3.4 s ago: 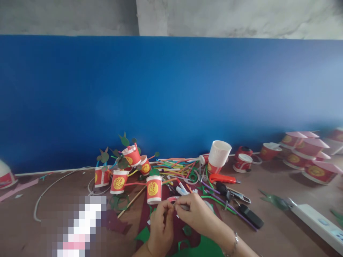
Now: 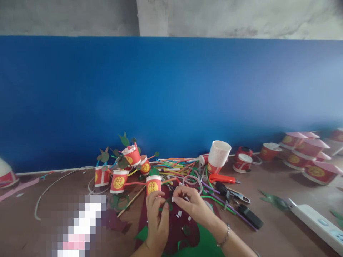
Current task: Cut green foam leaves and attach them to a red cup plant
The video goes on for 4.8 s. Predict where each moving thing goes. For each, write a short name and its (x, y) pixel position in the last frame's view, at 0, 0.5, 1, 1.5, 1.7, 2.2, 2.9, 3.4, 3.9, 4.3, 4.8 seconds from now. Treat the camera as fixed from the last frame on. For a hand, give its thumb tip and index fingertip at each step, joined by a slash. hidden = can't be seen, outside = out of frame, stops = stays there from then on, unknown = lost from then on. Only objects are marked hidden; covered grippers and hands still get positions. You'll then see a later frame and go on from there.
left hand: (164, 203)/(167, 207) (166, 206)/(169, 210) (168, 208)/(171, 212) (169, 208)/(172, 213) (169, 206)/(171, 209) (163, 200)/(165, 201) (164, 200)/(166, 200) (165, 200)/(167, 201) (165, 202)/(167, 202) (165, 202)/(167, 203) (166, 203)/(169, 205)
right hand: (174, 197)/(176, 202) (179, 203)/(177, 205) (178, 203)/(176, 208) (178, 204)/(174, 209) (175, 201)/(176, 207) (173, 195)/(168, 194) (173, 199)/(169, 204) (173, 200)/(169, 205) (173, 199)/(168, 196) (174, 203)/(170, 205) (176, 203)/(174, 208)

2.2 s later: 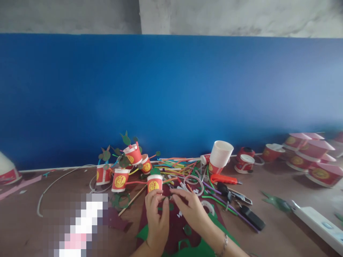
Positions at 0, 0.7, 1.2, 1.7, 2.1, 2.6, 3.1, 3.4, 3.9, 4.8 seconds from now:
right hand: (174, 195)/(169, 194) (174, 199)/(170, 203) (174, 200)/(170, 205) (175, 199)/(169, 195) (175, 203)/(171, 204) (177, 203)/(175, 207) (176, 199)/(174, 202) (175, 199)/(172, 206) (175, 201)/(172, 206) (177, 203)/(172, 210)

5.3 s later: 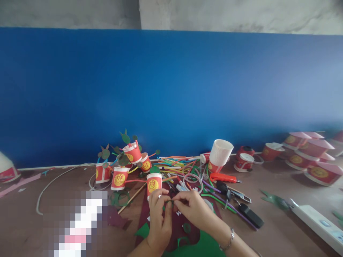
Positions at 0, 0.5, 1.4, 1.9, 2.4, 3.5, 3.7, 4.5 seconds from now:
right hand: (177, 202)/(172, 209) (178, 202)/(173, 209) (178, 203)/(174, 211) (177, 201)/(174, 211) (175, 201)/(172, 206) (176, 199)/(172, 200) (176, 199)/(172, 198) (178, 198)/(174, 205)

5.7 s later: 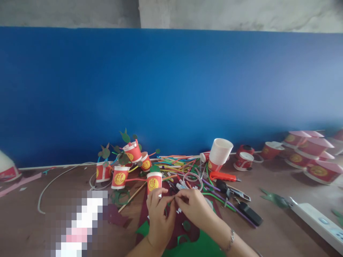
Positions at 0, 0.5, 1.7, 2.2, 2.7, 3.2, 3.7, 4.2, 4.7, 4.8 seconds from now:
white glue stick: (180, 186) (180, 186) (180, 186) (180, 186) (180, 186) (181, 187) (181, 199) (181, 197) (185, 190) (185, 192)
left hand: (170, 200)/(174, 200) (170, 200)/(174, 201) (168, 199)/(171, 199) (168, 200)/(173, 196) (167, 199)/(170, 199) (167, 196)/(169, 197) (164, 194)/(166, 197) (166, 195)/(166, 198) (166, 196)/(168, 199) (168, 198)/(170, 201)
right hand: (179, 199)/(176, 206) (180, 201)/(178, 206) (184, 195)/(184, 203) (180, 196)/(175, 194) (181, 197)/(178, 200) (185, 187)/(181, 187) (183, 199)/(182, 199) (182, 198)/(182, 201) (186, 192)/(179, 185) (180, 200)/(169, 191)

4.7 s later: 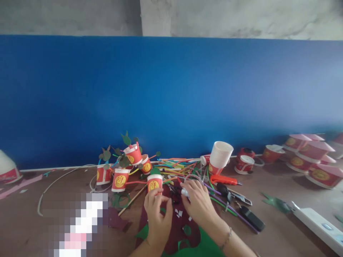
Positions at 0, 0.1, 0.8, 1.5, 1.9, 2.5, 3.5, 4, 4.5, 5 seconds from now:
red paper cup plant with green foam top: (155, 185) (155, 185) (161, 188) (180, 197) (180, 197) (181, 197) (175, 194) (157, 187) (159, 185) (160, 184)
white glue stick: (185, 193) (186, 195) (191, 208) (191, 208) (191, 208) (191, 208) (191, 208) (191, 208) (187, 203) (190, 202)
small green foam leaf: (171, 199) (173, 200) (190, 180) (197, 172) (197, 171) (196, 170) hidden hidden hidden hidden
left hand: (167, 200)/(168, 202) (168, 201)/(170, 204) (160, 193)/(151, 182) (176, 207)/(170, 188) (177, 208)/(171, 189) (177, 207)/(172, 189) (176, 203)/(166, 187) (162, 191)/(152, 182) unknown
right hand: (186, 196)/(180, 188) (180, 204)/(170, 194) (190, 179)/(190, 179) (198, 172)/(200, 174) (198, 171)/(199, 173) (196, 173)/(199, 170) (194, 176)/(194, 162) (191, 187)/(187, 187) (194, 207)/(185, 202) (194, 230)/(186, 225)

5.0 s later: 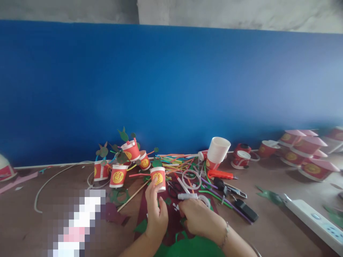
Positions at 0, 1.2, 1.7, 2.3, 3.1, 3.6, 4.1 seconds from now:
thin roll of white tape: (191, 179) (191, 179) (191, 179) (187, 182) (179, 190) (176, 192) hidden
white glue stick: (187, 196) (183, 197) (185, 206) (185, 206) hidden hidden hidden
left hand: (161, 197)/(163, 184) (173, 197)/(173, 189) (166, 192)/(170, 193) (173, 197)/(174, 187) (175, 198)/(175, 202) (172, 198)/(173, 202) (170, 201)/(173, 207)
right hand: (191, 222)/(183, 218) (189, 199)/(184, 195) (186, 195)/(185, 196) (189, 190)/(186, 191) (183, 199)/(179, 199) (180, 194)/(177, 200) (177, 197)/(177, 204)

